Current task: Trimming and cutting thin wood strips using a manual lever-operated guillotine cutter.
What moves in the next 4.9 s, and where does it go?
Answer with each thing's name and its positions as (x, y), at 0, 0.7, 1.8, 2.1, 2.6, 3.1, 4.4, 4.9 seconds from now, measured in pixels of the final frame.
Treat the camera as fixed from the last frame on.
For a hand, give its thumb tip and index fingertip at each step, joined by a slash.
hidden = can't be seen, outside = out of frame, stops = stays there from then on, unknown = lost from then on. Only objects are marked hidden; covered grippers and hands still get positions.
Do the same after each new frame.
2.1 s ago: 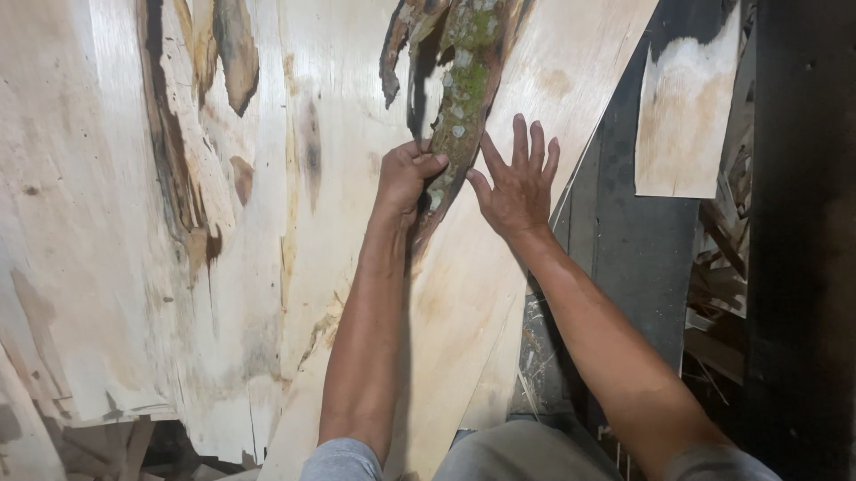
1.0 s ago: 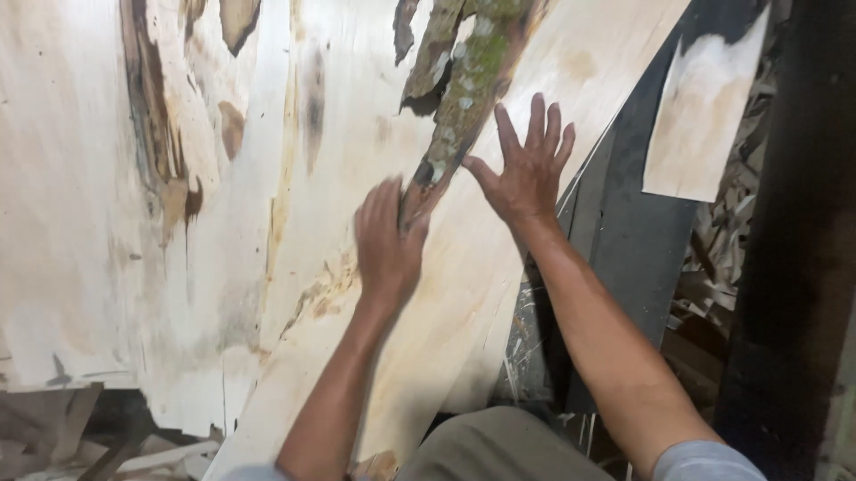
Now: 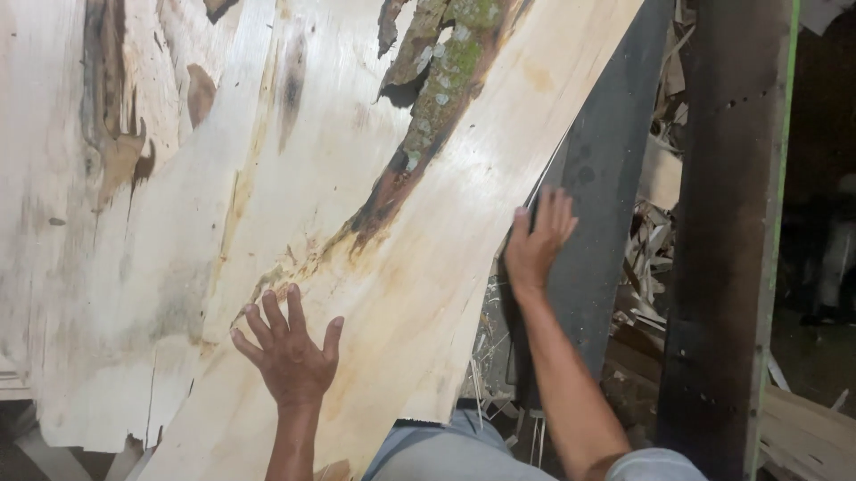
veneer sheet with mossy bark patch: (481, 147) (476, 190) (311, 428) (325, 345) (326, 342) (22, 454) (75, 216) (75, 216)
notched veneer sheet with brown streak: hidden hidden outside outside outside outside (530, 421) outside
left hand: (338, 319)/(289, 290) (273, 417)/(208, 393) outside outside outside outside outside/(282, 438) (373, 442)/(374, 412)
right hand: (526, 211)/(558, 189) (452, 336)/(477, 307) outside outside/(327, 449) (404, 472)/(406, 443) outside/(362, 447) outside/(520, 451) outside/(566, 459)

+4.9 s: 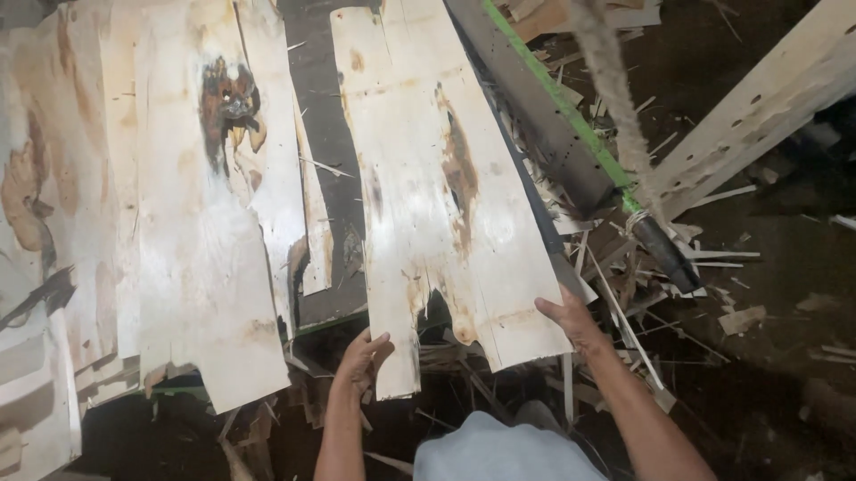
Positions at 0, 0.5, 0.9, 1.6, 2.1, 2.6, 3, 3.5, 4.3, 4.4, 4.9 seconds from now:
notched veneer sheet with brown streak: (428, 180) (505, 139) (485, 129) (459, 115) (462, 124) (452, 122) (448, 124) (458, 116) (470, 143) (466, 147) (475, 148)
green cutter blade lever with black handle: (555, 107) (565, 90) (577, 84) (556, 86) (554, 99) (529, 106) (559, 80) (581, 74) (615, 90) stops
thin veneer sliver: hidden hidden hidden hidden hidden hidden hidden (518, 135) (529, 151) (525, 156) (628, 158)
left hand: (391, 336)/(392, 329) (445, 309)/(431, 292) (419, 269)/(413, 261) (418, 254)/(403, 239) (415, 258)/(402, 244) (417, 260)/(403, 250) (404, 265)/(393, 257) (412, 259)/(380, 252) (534, 307)/(530, 280) (537, 310)/(534, 284) (534, 312)/(532, 287)
right hand: (534, 301)/(537, 282) (658, 254)/(625, 249) (644, 262)/(639, 245) (630, 268)/(630, 237) (618, 273)/(618, 246) (596, 291)/(603, 264) (613, 272)/(619, 252) (613, 253)/(617, 243) (535, 240)/(531, 239) (531, 237)/(527, 237) (588, 270)/(584, 273)

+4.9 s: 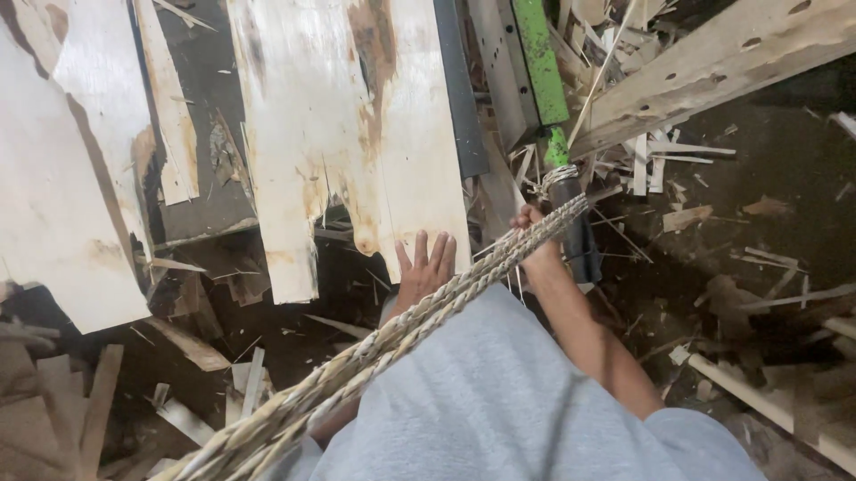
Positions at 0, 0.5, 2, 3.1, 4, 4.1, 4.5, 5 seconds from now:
notched veneer sheet with brown streak: (341, 80) (330, 59) (349, 64) (364, 48) (320, 57) (323, 65) (331, 47) (338, 54)
green cutter blade lever with black handle: (532, 53) (532, 53) (532, 53) outside outside outside outside outside
left hand: (452, 266)/(451, 239) (463, 278)/(454, 240) (327, 236)/(312, 224) (328, 205)/(315, 181) (292, 222)/(281, 207) (295, 225)/(284, 209) (304, 214)/(295, 197) (307, 216)/(298, 202)
right hand: (531, 208)/(526, 212) (579, 273)/(587, 267) (534, 246)/(536, 226) (561, 260)/(564, 226) (533, 268)/(550, 213) (536, 269)/(553, 213) (545, 273)/(563, 214) (539, 273)/(562, 214)

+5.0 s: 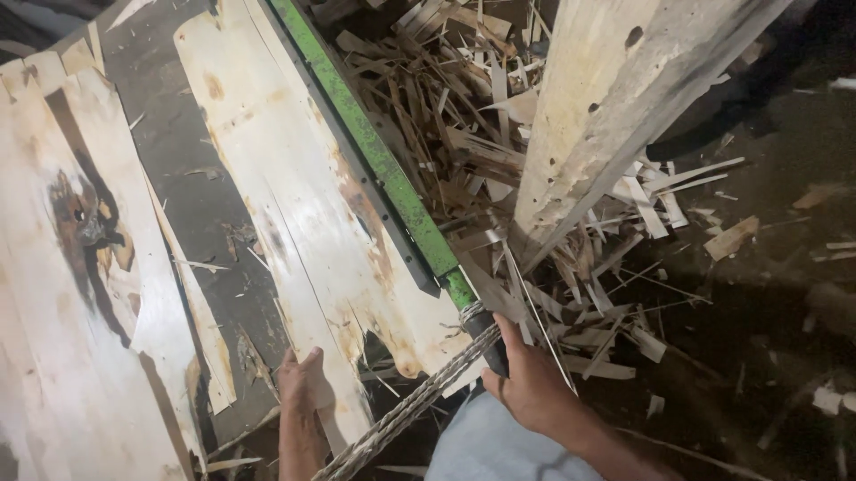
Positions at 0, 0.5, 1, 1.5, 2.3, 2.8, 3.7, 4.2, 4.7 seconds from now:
notched veneer sheet with brown streak: (314, 214) (319, 222) (315, 217) (320, 202) (302, 217) (303, 228) (308, 215) (309, 189) (298, 182)
green cutter blade lever with black handle: (372, 147) (374, 159) (372, 164) (372, 148) (372, 160) (379, 182) (391, 184) stops
long narrow veneer strip: hidden hidden hidden hidden hidden (425, 289) (462, 302) (455, 196) (442, 188)
left hand: (317, 348)/(310, 337) (323, 349)/(315, 338) (321, 349)/(314, 338) (328, 329)/(319, 319) (319, 321)/(310, 310) (310, 320)/(296, 309) (352, 286)/(325, 278) (359, 283)/(334, 274) (360, 283)/(333, 274)
right hand: (483, 376)/(497, 311) (477, 377)/(490, 313) (472, 377)/(488, 318) (480, 345)/(491, 306) (501, 337)/(496, 308) (476, 345)/(485, 324) (463, 312)/(476, 291) (487, 291)/(500, 272) (484, 267)/(491, 264)

